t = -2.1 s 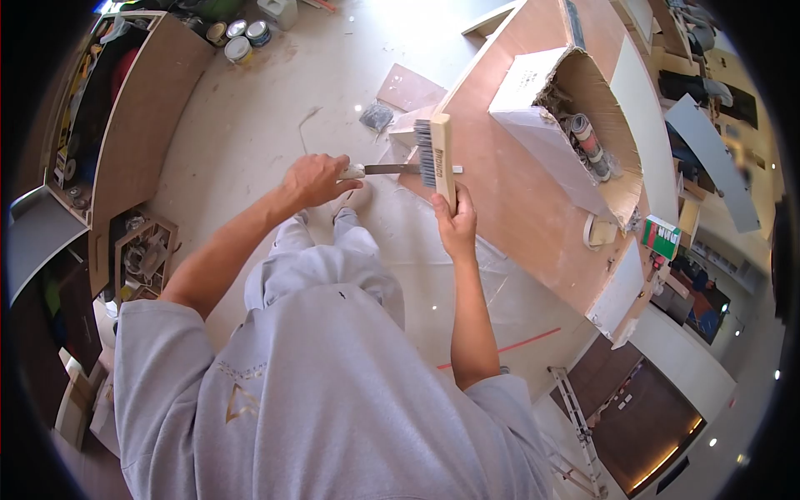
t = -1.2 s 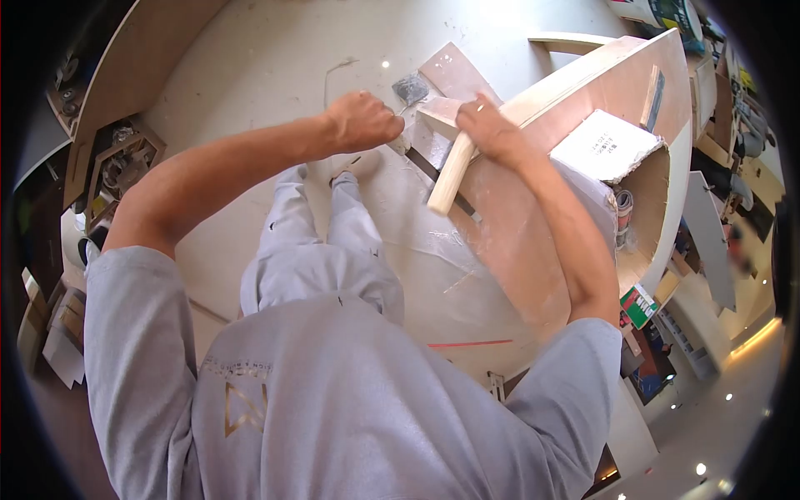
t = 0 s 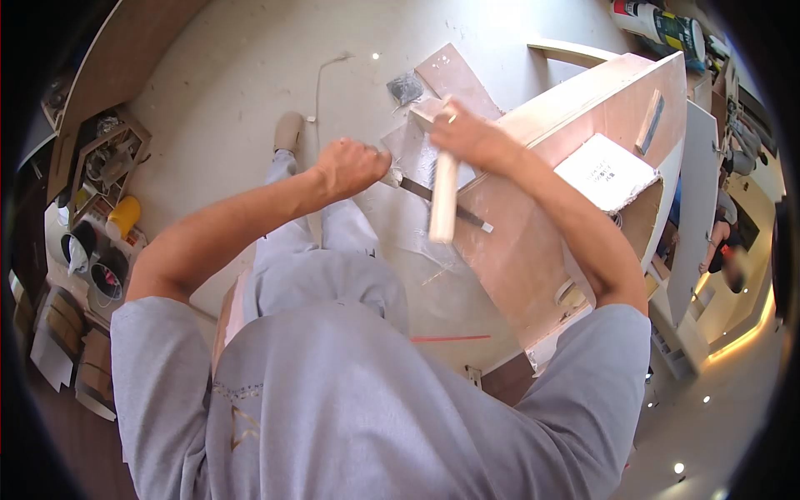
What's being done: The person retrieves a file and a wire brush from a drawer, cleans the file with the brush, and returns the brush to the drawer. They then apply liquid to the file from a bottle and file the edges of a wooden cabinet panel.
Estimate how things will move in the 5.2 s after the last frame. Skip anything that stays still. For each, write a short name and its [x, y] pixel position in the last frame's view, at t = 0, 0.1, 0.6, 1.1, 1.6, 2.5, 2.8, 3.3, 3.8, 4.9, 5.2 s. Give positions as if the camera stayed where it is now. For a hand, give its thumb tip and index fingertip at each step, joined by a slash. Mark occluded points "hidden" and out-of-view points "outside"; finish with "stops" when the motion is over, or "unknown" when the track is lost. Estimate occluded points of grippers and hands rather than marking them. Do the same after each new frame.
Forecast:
flat metal file with white handle: [422, 192] [417, 188] [418, 190] [425, 193] [410, 194] [237, 80] [129, 123] [77, 254] [78, 324] stops
wooden-handled wire brush: [445, 181] [432, 199] [442, 164] [472, 159] [461, 151] [393, 235] [257, 243] [123, 262] [57, 306] [30, 232] hidden
left hand: [368, 164]/[368, 161] [366, 164]/[367, 161] [366, 164]/[368, 162] [364, 163]/[367, 160] [349, 167]/[352, 164] [275, 158]/[292, 157] [176, 208]/[223, 166] [111, 281]/[115, 263] [93, 328]/[97, 327] [84, 321]/[89, 320] [83, 323]/[87, 323]
right hand: [447, 151]/[437, 149] [429, 161]/[418, 160] [449, 128]/[440, 126] [480, 125]/[469, 125] [470, 112]/[461, 111] [375, 257]/[367, 220] [303, 242]/[282, 249] [135, 264]/[150, 254] [62, 306]/[68, 299] unknown

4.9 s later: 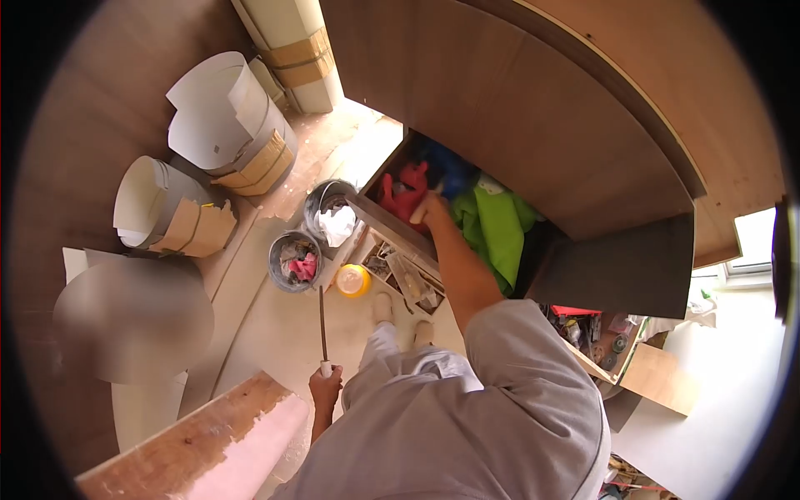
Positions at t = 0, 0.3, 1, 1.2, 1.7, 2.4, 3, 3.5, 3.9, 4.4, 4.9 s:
flat metal file with white handle: [324, 340] [306, 314] [301, 290] [349, 284] [399, 310] [528, 472] outside outside outside outside outside
wooden-handled wire brush: [426, 205] [442, 205] [415, 170] [415, 170] hidden hidden hidden hidden hidden hidden hidden
dark wooden drawer: [444, 225] [444, 225] [444, 225] [457, 230] [472, 207] hidden hidden hidden hidden hidden hidden
left hand: [339, 367]/[337, 371] [319, 341]/[318, 345] [307, 309]/[304, 313] [337, 308]/[330, 311] [381, 337]/[370, 329] [523, 463]/[526, 447] outside outside outside outside outside
right hand: [426, 189]/[424, 190] [442, 200]/[439, 197] [469, 236]/[471, 230] [453, 292]/[452, 289] [489, 245]/[493, 235] [535, 478]/[531, 471] outside outside outside outside outside

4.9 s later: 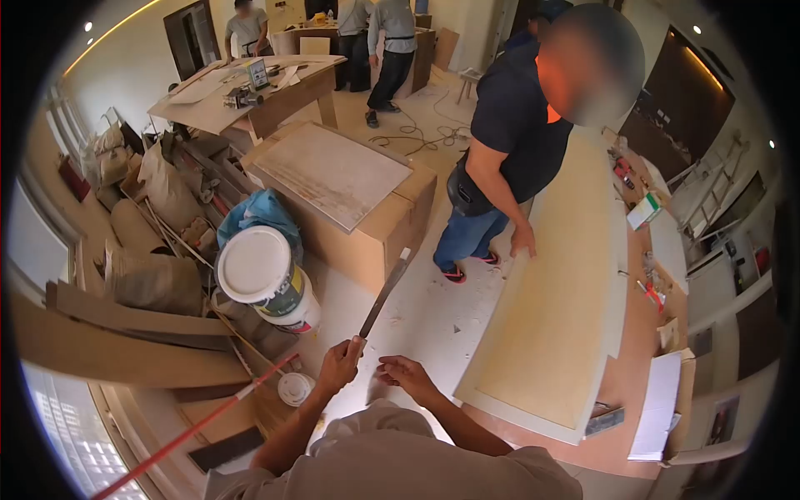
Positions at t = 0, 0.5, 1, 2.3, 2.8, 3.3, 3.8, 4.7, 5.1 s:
flat metal file with white handle: [375, 312] [341, 228] [372, 181] [340, 190] [332, 223] [314, 197] [342, 150] [431, 120] [443, 90]
left hand: [356, 336]/[359, 358] [327, 241]/[327, 262] [365, 189]/[362, 207] [334, 197]/[332, 214] [337, 225]/[342, 241] [322, 200]/[329, 214] [343, 155]/[347, 169] [434, 124]/[432, 131] [441, 89]/[438, 98]
right hand: [389, 364]/[381, 360] [384, 266]/[382, 266] [415, 216]/[412, 219] [426, 216]/[432, 215] [409, 198]/[409, 207] [421, 182]/[423, 194] [424, 177]/[424, 183] [479, 98]/[478, 100] [471, 91]/[467, 94]

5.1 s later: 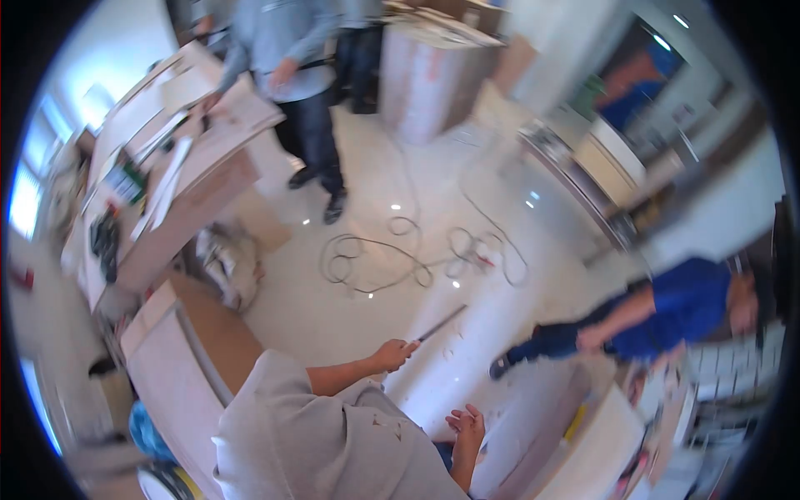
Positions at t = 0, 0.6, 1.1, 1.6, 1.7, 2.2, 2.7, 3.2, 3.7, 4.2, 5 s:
flat metal file with white handle: [429, 334] [338, 207] [377, 133] [424, 69] [430, 62] [436, 39] [434, 30] [453, 28] [457, 21] stops
left hand: [420, 341]/[407, 357] [347, 226]/[334, 236] [374, 142]/[366, 153] [422, 75]/[418, 83] [429, 67]/[426, 75] [435, 42]/[431, 48] [436, 32]/[432, 37] [460, 28]/[456, 32] [461, 21]/[456, 25] stops
right hand: [472, 411]/[460, 415] [425, 220]/[423, 224] [417, 136]/[422, 143] [487, 115]/[486, 120] [489, 102]/[487, 106] [485, 54]/[487, 54] [479, 25]/[485, 23] [467, 21]/[474, 18] [471, 26]/[466, 18] stops

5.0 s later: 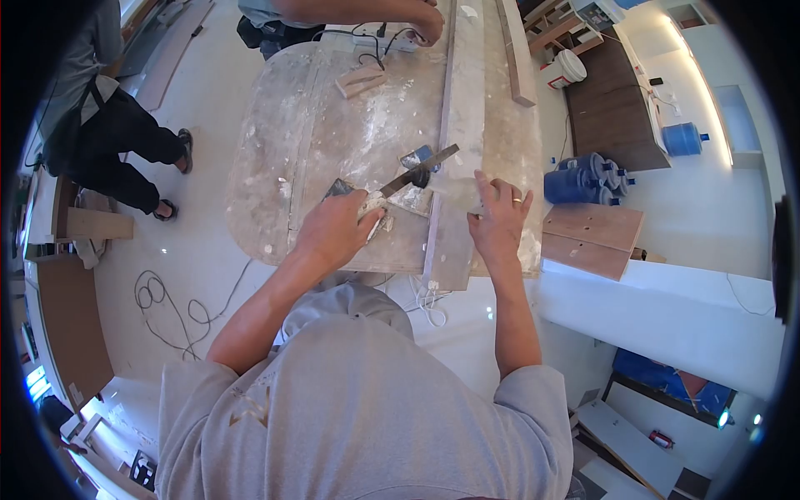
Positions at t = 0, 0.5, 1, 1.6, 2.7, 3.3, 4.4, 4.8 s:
flat metal file with white handle: [396, 185] [398, 185] [394, 183] [396, 182] [411, 180] [393, 183] [380, 191] [382, 189]
clear bottle with black cap: [458, 189] [466, 183] [468, 180] [486, 173] [439, 200] [450, 192] [458, 189] [463, 187]
left hand: [379, 213]/[361, 203] [374, 214]/[362, 202] [362, 215]/[350, 198] [361, 213]/[351, 196] [380, 207]/[364, 201] [353, 213]/[356, 185] [346, 224]/[331, 200] [343, 225]/[328, 201]
right hand: [473, 218]/[478, 174] [479, 212]/[486, 170] [482, 209]/[489, 168] [500, 202]/[506, 161] [465, 221]/[463, 176] [468, 220]/[472, 174] [472, 217]/[479, 174] [477, 214]/[484, 173]

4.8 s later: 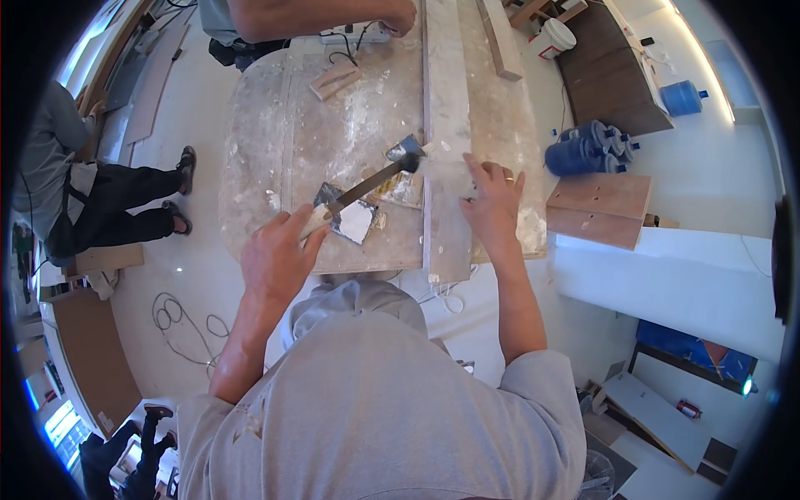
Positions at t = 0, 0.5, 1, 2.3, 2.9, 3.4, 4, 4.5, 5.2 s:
flat metal file with white handle: [359, 190] [322, 191] [350, 215] [278, 312] [127, 379] [85, 344] [69, 346] [59, 347] [67, 357]
clear bottle with black cap: [448, 175] [523, 152] [535, 143] [442, 312] [83, 348] [31, 278] hidden [29, 242] hidden
left hand: [325, 232]/[308, 210] [295, 237]/[276, 224] [323, 260]/[306, 247] [285, 351]/[277, 339] [145, 404]/[146, 400] [94, 360]/[98, 365] [75, 355]/[79, 361] [59, 340]/[63, 346] [68, 348]/[65, 332]
right hand: [468, 200]/[469, 157] [493, 162]/[512, 143] [498, 143]/[525, 132] [440, 276]/[467, 216] [114, 311]/[103, 281] [57, 263]/[55, 246] [30, 258]/[27, 244] [35, 245]/[31, 231] [58, 321]/[65, 327]

